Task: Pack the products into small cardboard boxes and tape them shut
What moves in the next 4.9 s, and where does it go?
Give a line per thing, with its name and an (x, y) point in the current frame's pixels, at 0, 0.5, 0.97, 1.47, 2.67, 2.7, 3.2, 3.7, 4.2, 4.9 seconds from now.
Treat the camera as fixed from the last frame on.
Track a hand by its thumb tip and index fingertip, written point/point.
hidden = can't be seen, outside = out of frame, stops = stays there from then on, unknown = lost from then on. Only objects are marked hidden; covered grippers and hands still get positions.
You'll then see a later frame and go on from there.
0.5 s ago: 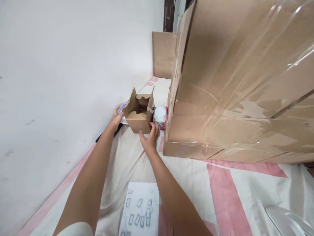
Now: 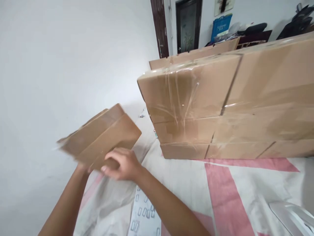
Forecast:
small cardboard box: (102, 139) outside outside outside outside outside outside outside outside outside
purple tissue pack: hidden (205, 187) (240, 212) hidden outside outside outside outside outside hidden
right hand: (99, 171)/(104, 164) outside outside outside outside/(285, 235) outside outside outside outside outside

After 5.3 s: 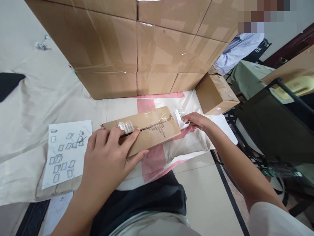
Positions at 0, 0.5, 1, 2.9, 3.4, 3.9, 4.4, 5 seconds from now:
small cardboard box: (143, 131) (142, 131) (142, 130) hidden hidden (138, 131) (143, 132) (149, 140)
strip of clear tape: hidden hidden (189, 123) (187, 122) (188, 131) (186, 126) (186, 126) (190, 134)
right hand: (179, 118)/(187, 120) (185, 118)/(187, 124) (190, 126)/(190, 130) (194, 121)/(196, 128) (189, 125)/(197, 136) (183, 126)/(191, 135) (186, 130)/(186, 137) (189, 133)/(191, 145)

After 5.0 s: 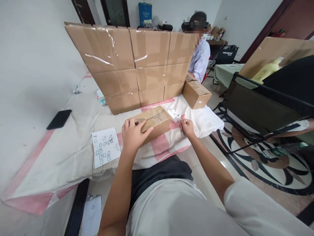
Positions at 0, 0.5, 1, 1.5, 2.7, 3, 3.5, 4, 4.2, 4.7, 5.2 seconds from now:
small cardboard box: (153, 124) (151, 122) (151, 122) (149, 120) (149, 119) (149, 119) (149, 116) stops
strip of clear tape: (181, 121) (170, 131) (164, 139) hidden hidden hidden hidden hidden hidden hidden hidden
left hand: (150, 128)/(145, 121) (169, 130)/(169, 125) (120, 129)/(125, 131) (140, 120)/(136, 122) (141, 130)/(129, 112) (134, 120)/(127, 114) (102, 139)/(103, 139) (100, 136)/(99, 138) (101, 139)/(99, 142) (100, 138)/(98, 143) (105, 142)/(107, 142)
right hand: (180, 120)/(183, 127) (172, 134)/(179, 146) (161, 141)/(173, 145) (150, 118)/(146, 113) (150, 118)/(146, 114) (150, 118)/(146, 113) (150, 118)/(146, 113) (151, 117)/(148, 112) (153, 116)/(151, 115) stops

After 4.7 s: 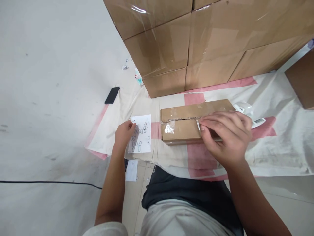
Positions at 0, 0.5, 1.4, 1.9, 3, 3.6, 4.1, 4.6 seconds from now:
small cardboard box: (197, 122) (197, 121) (199, 122) (199, 121) (199, 121) (199, 121) (199, 121) (205, 127)
left hand: (135, 124)/(133, 128) (138, 131)/(140, 131) (139, 132)/(137, 133) (136, 126)/(135, 127) (137, 134)/(139, 132) (141, 136)/(138, 135) (178, 146)/(180, 120) (171, 137)/(179, 121)
right hand: (204, 125)/(201, 127) (205, 125)/(201, 126) (205, 130)/(202, 133) (206, 134)/(204, 136) (206, 137)/(204, 140) (201, 152)/(200, 153) (239, 150)/(236, 150) (222, 140)/(223, 136)

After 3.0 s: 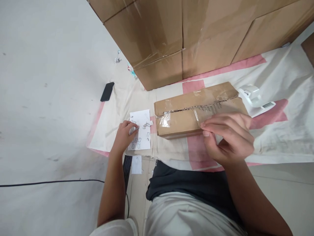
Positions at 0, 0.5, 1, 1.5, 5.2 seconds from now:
small cardboard box: (197, 111) (197, 111) (197, 111) (207, 116) outside
left hand: (135, 130)/(138, 128) (137, 132)/(134, 131) (176, 139)/(175, 111) (168, 131)/(175, 113) unknown
right hand: (205, 129)/(203, 132) (200, 146)/(198, 147) (244, 141)/(240, 141) (225, 130)/(225, 126) unknown

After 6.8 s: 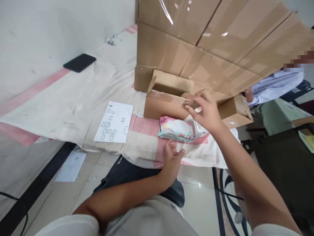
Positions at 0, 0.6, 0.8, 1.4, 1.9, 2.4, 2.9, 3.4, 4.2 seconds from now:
small cardboard box: (173, 98) (172, 99) (175, 98) (177, 111) (178, 113) (179, 116) stops
pink and teal soft pack: (182, 130) (175, 133) (174, 129) (171, 119) (178, 120) hidden hidden hidden hidden
left hand: (183, 150)/(172, 141) (156, 87)/(150, 81) (163, 85)/(156, 92) (155, 89)/(153, 105) (150, 93)/(157, 91) (166, 105)/(166, 106) (167, 108)/(165, 105) stops
right hand: (188, 110)/(187, 109) (177, 141)/(175, 120) unknown

